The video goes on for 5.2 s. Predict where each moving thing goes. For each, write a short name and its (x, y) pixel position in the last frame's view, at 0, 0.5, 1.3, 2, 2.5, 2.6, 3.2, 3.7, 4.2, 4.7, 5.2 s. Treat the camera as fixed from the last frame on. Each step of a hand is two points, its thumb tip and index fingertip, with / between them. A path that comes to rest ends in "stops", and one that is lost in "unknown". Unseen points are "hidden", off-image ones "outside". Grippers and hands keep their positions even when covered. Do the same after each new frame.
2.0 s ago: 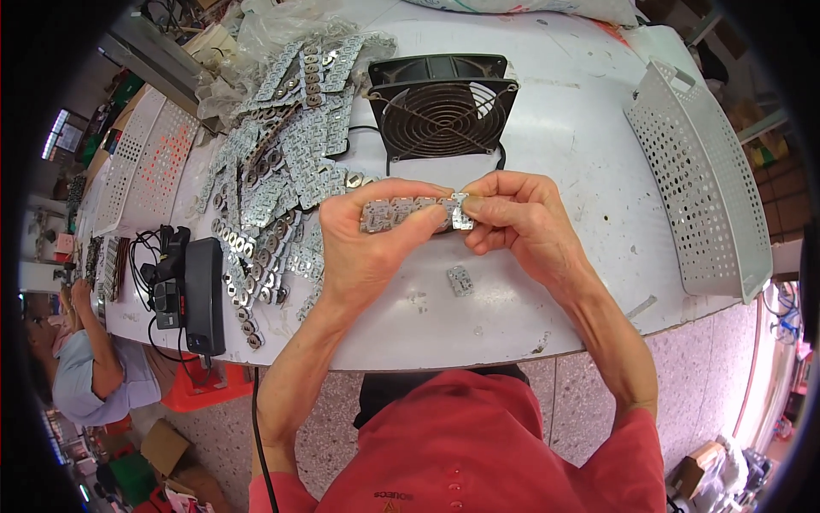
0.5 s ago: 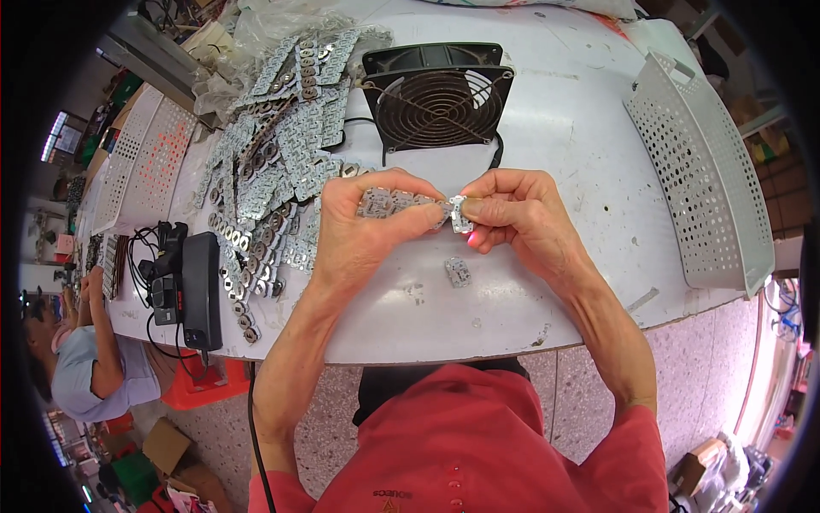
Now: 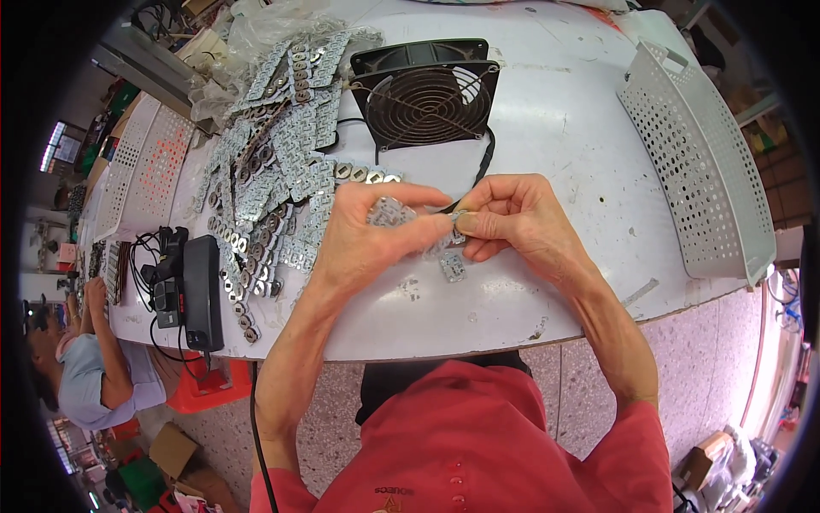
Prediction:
short circuit board strip: (400, 215) (400, 213) (406, 204) (398, 201) (405, 214) (405, 214) (398, 203) (394, 199) (394, 200) (403, 212) (405, 227)
round coin cell battery: hidden (471, 209) hidden hidden hidden hidden hidden hidden hidden hidden (484, 190)
small circuit board piece: (457, 226) (471, 249) stops
small circuit board piece: hidden hidden (446, 219) (449, 209) (447, 205) (443, 204) (443, 195) (440, 193) (440, 198) (451, 213) (454, 245)
left hand: (440, 223)/(438, 219) (440, 229)/(438, 221) (434, 202)/(437, 198) (427, 194)/(434, 186) (432, 208)/(437, 188) (428, 205)/(433, 187) (429, 196)/(435, 178) (425, 192)/(430, 177) (428, 194)/(429, 181) (434, 204)/(435, 205) (435, 231)/(436, 228)
right hand: (463, 222)/(460, 221) (475, 212)/(473, 211) (458, 219)/(452, 212) (460, 203)/(454, 202) (454, 200)/(452, 201) (450, 197)/(449, 197) (454, 189)/(451, 192) (449, 189)/(447, 190) (447, 192)/(447, 190) (458, 206)/(460, 205) (483, 187)/(484, 194)

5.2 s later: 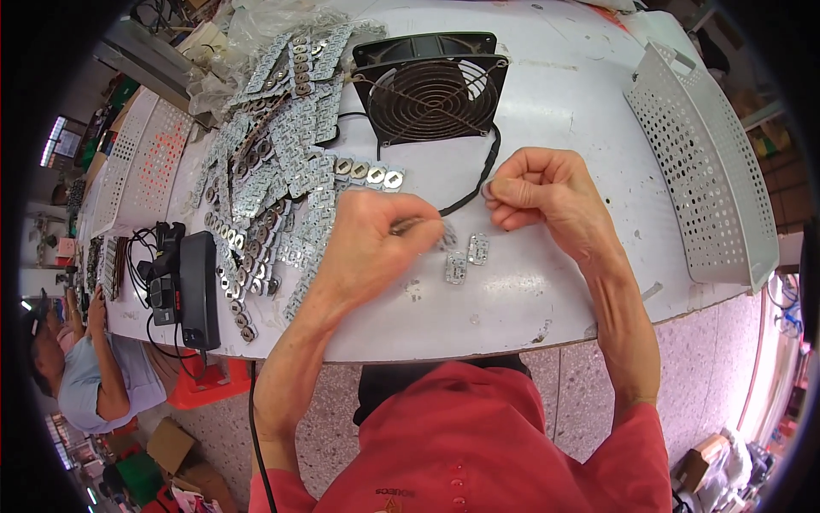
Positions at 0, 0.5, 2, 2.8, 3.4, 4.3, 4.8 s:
short circuit board strip: (406, 227) (412, 208) (396, 202) (400, 213) (405, 225) (412, 200) (420, 209)
round coin cell battery: (488, 190) (462, 204) hidden hidden (472, 195) (445, 199) hidden
small circuit board piece: hidden (441, 209) (449, 205) (447, 185) (440, 200) hidden hidden
left hand: (437, 231)/(438, 228) (436, 207)/(445, 189) (432, 196)/(441, 179) (435, 202)/(433, 184) (439, 225)/(443, 189) (405, 156)/(455, 164) (425, 169)/(468, 169)
right hand: (487, 188)/(489, 194) (469, 200)/(469, 200) (458, 198)/(455, 194) (456, 180)/(458, 179) (477, 191)/(477, 192) (452, 198)/(454, 192) (447, 209)/(443, 199)

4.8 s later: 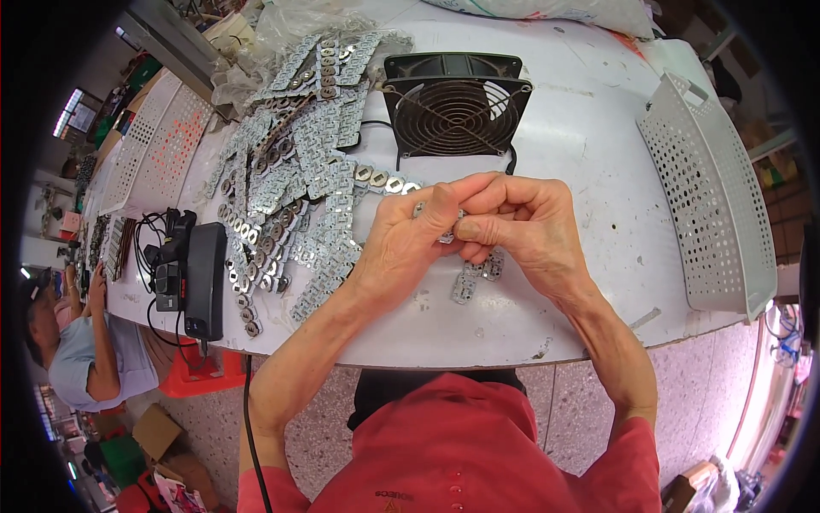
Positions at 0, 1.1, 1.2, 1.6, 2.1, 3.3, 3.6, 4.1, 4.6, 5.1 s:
short circuit board strip: (438, 222) (447, 211) (450, 209) (446, 201) (440, 191) (451, 212) (454, 216) (459, 223) (464, 223) (471, 222)
small circuit board piece: hidden (468, 211) (472, 208) (467, 212) (460, 202) (475, 211) (471, 220) (483, 231) stops
left hand: (448, 183)/(485, 186) (446, 200)/(459, 192) (449, 201)/(459, 189) (449, 209)/(459, 193) (443, 199)/(452, 188) (455, 219)/(456, 201) (465, 231)/(465, 224) (462, 243)/(469, 223) (455, 227)/(468, 200) (459, 223)/(470, 196)
right hand: (464, 223)/(461, 214) (480, 206)/(474, 202) (482, 204)/(478, 200) (476, 205)/(474, 204) (467, 196)/(464, 195) (487, 204)/(484, 201) (487, 220)/(486, 216) (504, 197)/(498, 195) (480, 221)/(475, 215) (484, 217)/(477, 209)

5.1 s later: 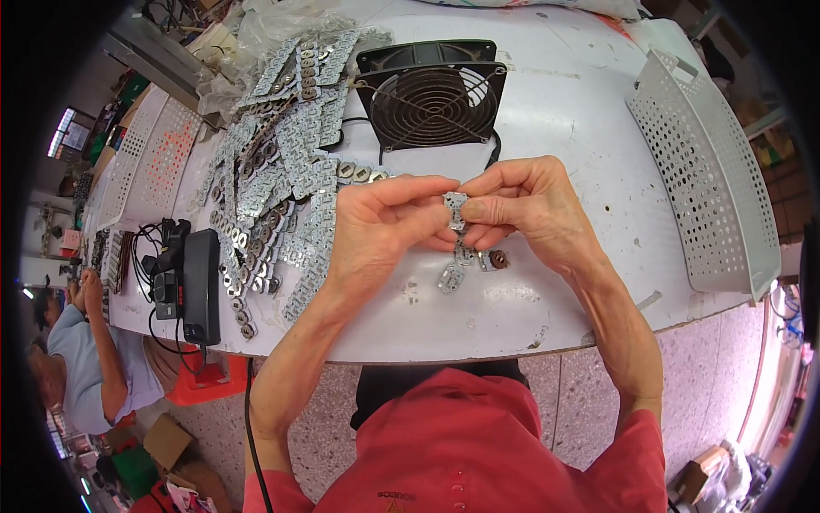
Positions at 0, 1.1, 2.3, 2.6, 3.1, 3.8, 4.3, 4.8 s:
short circuit board strip: (455, 210) (449, 192) (436, 231) hidden hidden hidden hidden hidden
long circuit board strip: (301, 294) (301, 294) (301, 294) (301, 294) (322, 267) (415, 243) (412, 260) (385, 195)
round coin cell battery: hidden hidden (504, 171) (495, 182) (486, 186) (465, 208) (466, 203) (470, 194)
left hand: (443, 212)/(453, 185) (431, 195)/(441, 179) (414, 235)/(411, 196) (429, 275)/(438, 231) (330, 282)/(324, 253) (420, 220)/(430, 195) (449, 252)/(461, 214) (406, 187)/(421, 179)
right hand: (467, 205)/(461, 198) (461, 188)/(458, 184) (505, 167)/(500, 172) (499, 178)/(498, 180) (489, 182)/(488, 183) (473, 206)/(468, 205) (480, 192)/(470, 196) (475, 189)/(472, 192)

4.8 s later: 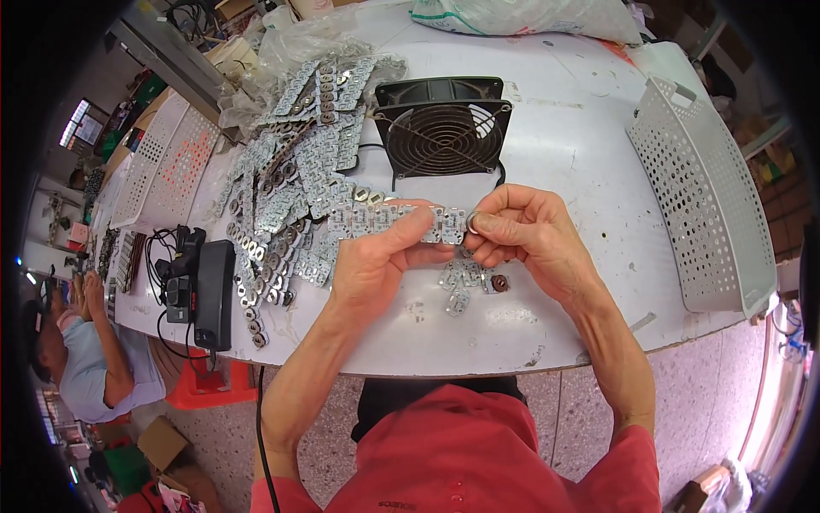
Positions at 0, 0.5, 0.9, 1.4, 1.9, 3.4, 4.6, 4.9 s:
long circuit board strip: (397, 222) (438, 285) (431, 225) (406, 203) (388, 215) (401, 221) (385, 208) (385, 200)
round coin cell battery: (474, 222) (464, 240) (492, 201) (473, 207) (467, 213) hidden hidden hidden
left hand: (416, 214)/(430, 206) (460, 326)/(462, 314) (399, 202)/(449, 241) (444, 225)/(441, 196) (412, 214)/(419, 199) (420, 226)/(431, 226) (423, 213)/(422, 204) (424, 206)/(423, 203)
right hand: (479, 217)/(476, 220) (470, 241)/(467, 233) (500, 199)/(493, 190) (482, 209)/(475, 202) (479, 209)/(476, 209) (463, 221)/(458, 223) (448, 207)/(446, 209) (452, 203)/(450, 204)

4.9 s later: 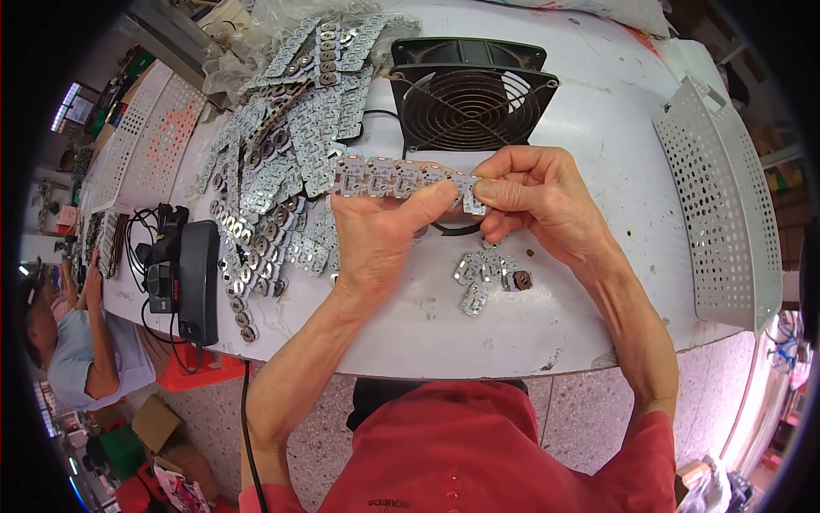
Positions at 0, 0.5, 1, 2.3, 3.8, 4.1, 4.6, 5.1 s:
long circuit board strip: (402, 180) (402, 175) (405, 191) (408, 177) (436, 193) (435, 194) (439, 191) (422, 200)
left hand: (446, 187)/(443, 183) (446, 178)/(448, 168) (461, 206)/(459, 193) (465, 222)/(463, 216) (454, 192)/(454, 179) (454, 200)/(453, 189) (446, 193)/(454, 181) (450, 201)/(456, 181)
right hand: (478, 186)/(473, 186) (490, 187)/(483, 186) (495, 196)/(486, 196) (517, 191)/(516, 196) (501, 205)/(501, 198) (498, 198)/(490, 193) (502, 195)/(493, 190) (494, 199)/(483, 195)

